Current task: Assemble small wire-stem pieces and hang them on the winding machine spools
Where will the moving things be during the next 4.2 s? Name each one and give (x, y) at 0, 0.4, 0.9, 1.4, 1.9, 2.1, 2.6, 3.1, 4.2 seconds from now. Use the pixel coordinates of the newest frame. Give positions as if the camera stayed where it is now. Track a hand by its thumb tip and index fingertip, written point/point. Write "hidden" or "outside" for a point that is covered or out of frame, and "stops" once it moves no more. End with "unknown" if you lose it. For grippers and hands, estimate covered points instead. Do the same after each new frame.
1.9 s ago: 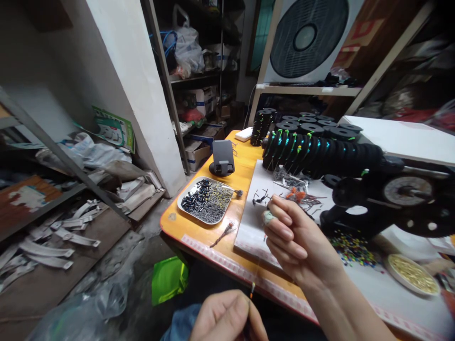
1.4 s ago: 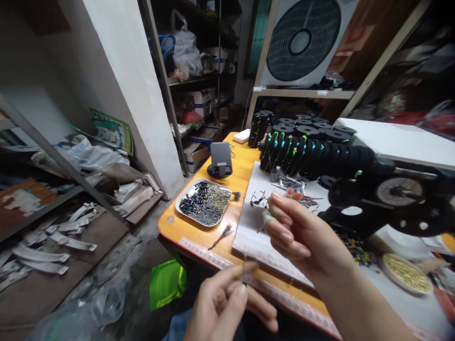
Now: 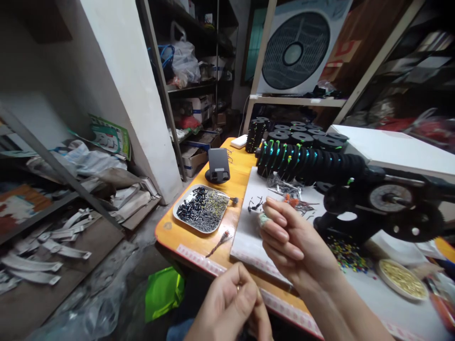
black beaded wire-stem piece: hidden hidden hidden (230, 279) (284, 247) (283, 252) (274, 321) (286, 319) hidden
left hand: (251, 276)/(253, 301) (250, 282)/(254, 307) (233, 264)/(246, 288) (233, 277)/(227, 248) (273, 247)/(280, 235) (286, 258)/(294, 287) (265, 283)/(287, 334) (281, 303)/(301, 305) (269, 244)/(284, 280)
right hand: (266, 197)/(283, 223) (267, 199)/(282, 225) (272, 200)/(261, 207) (254, 188)/(252, 189) (287, 205)/(279, 226) (289, 206)/(296, 234) (289, 208)/(303, 235) (289, 207)/(293, 232) (280, 202)/(294, 231)

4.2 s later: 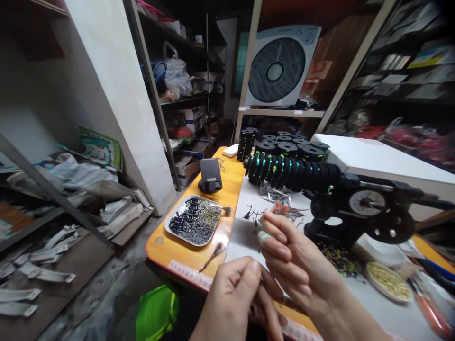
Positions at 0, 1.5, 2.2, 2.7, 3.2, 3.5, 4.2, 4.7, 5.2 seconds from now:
right hand: (266, 212)/(281, 240) (264, 207)/(281, 232) (269, 206)/(286, 232) (274, 198)/(290, 228) (276, 197)/(297, 231) (274, 200)/(294, 231) (268, 202)/(286, 225) (267, 205)/(261, 220) (248, 280)/(253, 292)

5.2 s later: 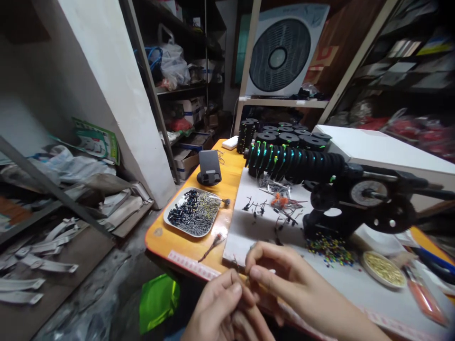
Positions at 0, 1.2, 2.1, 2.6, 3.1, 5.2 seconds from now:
black beaded wire-stem piece: hidden (244, 314) (244, 322) (234, 309) hidden hidden
left hand: (234, 277)/(247, 299) (235, 312)/(250, 333) (235, 300)/outside (232, 288)/(244, 329) (232, 282)/(234, 280) unknown
right hand: (248, 269)/(252, 280) (254, 268)/(255, 279) (253, 270)/(255, 281) (263, 237)/(252, 234) (258, 194)/(258, 210) (272, 214)/(267, 234)

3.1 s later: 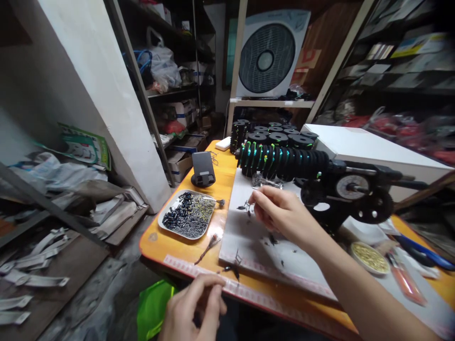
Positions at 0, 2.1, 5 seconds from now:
right hand: (250, 193)/(251, 209) (263, 212)/(260, 232) (258, 194)/(260, 215)

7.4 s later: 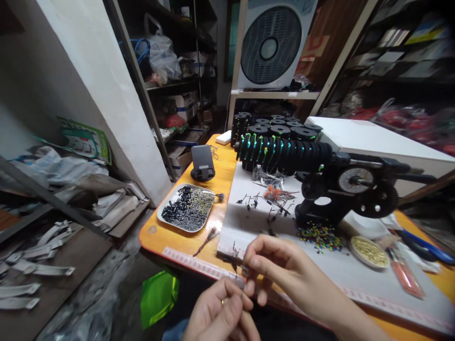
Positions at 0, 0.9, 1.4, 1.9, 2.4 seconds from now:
black beaded wire-stem piece: (242, 282) (278, 232) (261, 304) (258, 325) hidden
left hand: (240, 291)/(245, 307) (273, 241)/(278, 227) (256, 274)/(281, 312) (257, 292)/(279, 340) (254, 233)/(276, 232)
right hand: (248, 255)/(247, 263) (279, 197)/(277, 221) (271, 198)/(282, 223) (271, 198)/(280, 222) (271, 204)/(253, 216)

